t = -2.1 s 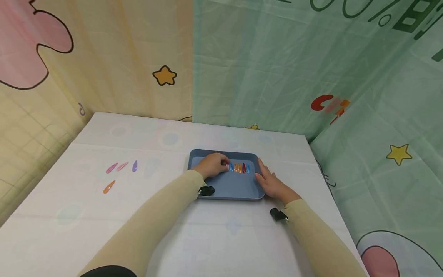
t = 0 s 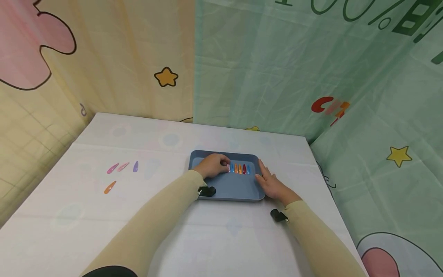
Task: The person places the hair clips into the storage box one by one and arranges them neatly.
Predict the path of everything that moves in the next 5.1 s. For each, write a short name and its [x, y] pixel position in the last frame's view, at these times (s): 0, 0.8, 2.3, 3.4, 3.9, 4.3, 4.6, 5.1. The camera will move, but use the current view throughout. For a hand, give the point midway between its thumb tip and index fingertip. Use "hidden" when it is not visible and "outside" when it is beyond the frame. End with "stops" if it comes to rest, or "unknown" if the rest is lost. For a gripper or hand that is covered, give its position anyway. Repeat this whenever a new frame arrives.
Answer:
orange hair clip: [110, 187] hidden [110, 185] [115, 177] [134, 161] [160, 151] [179, 152] [200, 155]
left hand: [228, 166] [177, 153] [109, 189] [114, 182] [134, 163] [162, 154] [180, 153] [200, 156]

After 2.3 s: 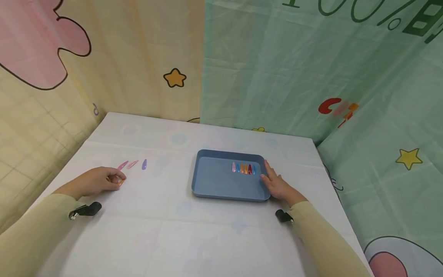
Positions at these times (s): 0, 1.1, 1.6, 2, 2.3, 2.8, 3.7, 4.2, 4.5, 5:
orange hair clip: [120, 182] [124, 174] [142, 158] [168, 150] [186, 151] [206, 154] [223, 158] [227, 158] [229, 159] [230, 162]
left hand: [119, 186] [124, 178] [143, 161] [170, 152] [187, 152] [206, 155] [223, 159] [228, 160] stops

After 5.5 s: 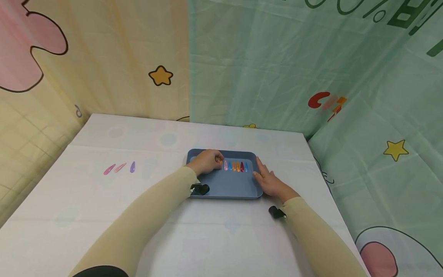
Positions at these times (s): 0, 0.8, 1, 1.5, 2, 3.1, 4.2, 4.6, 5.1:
left hand: [221, 164] [222, 165] [222, 164] [222, 164] [222, 165] [221, 166] [189, 145] [149, 143] [109, 157]

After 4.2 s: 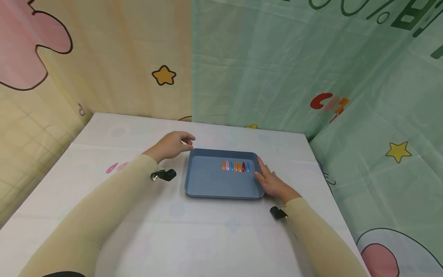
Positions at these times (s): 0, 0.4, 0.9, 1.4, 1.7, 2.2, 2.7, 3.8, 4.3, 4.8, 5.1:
bright pink hair clip: [111, 168] [111, 168] [111, 168] [111, 168] [112, 166] [111, 166] [111, 165] [120, 147] [142, 142] [163, 143] [178, 146]
left hand: [191, 144] [151, 143] [111, 155] [109, 166] [110, 167] [110, 168] [109, 167] [118, 151] [141, 143] [164, 143] [179, 147]

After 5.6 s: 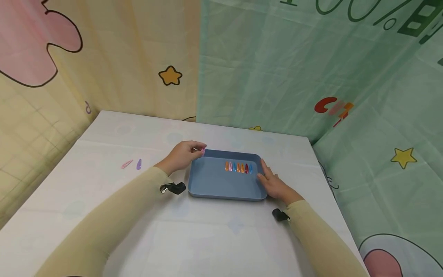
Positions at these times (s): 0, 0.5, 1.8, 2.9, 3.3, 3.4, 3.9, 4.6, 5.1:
bright pink hair clip: [202, 151] [213, 155] [222, 162] stops
left hand: [203, 150] [213, 155] [222, 162] [223, 166] stops

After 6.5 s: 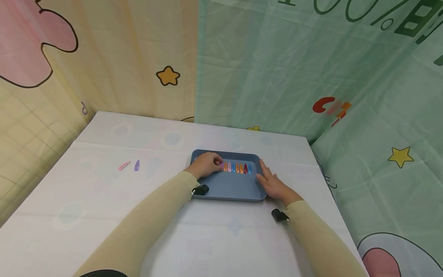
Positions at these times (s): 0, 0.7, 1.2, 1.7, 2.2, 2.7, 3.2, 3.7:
pale pink hair clip: [125, 165] [125, 165] [125, 165] [125, 165] [125, 165] [124, 163] [123, 158] [130, 145]
left hand: [221, 166] [194, 139] [129, 151] [121, 164] [121, 166] [121, 166] [120, 161] [128, 148]

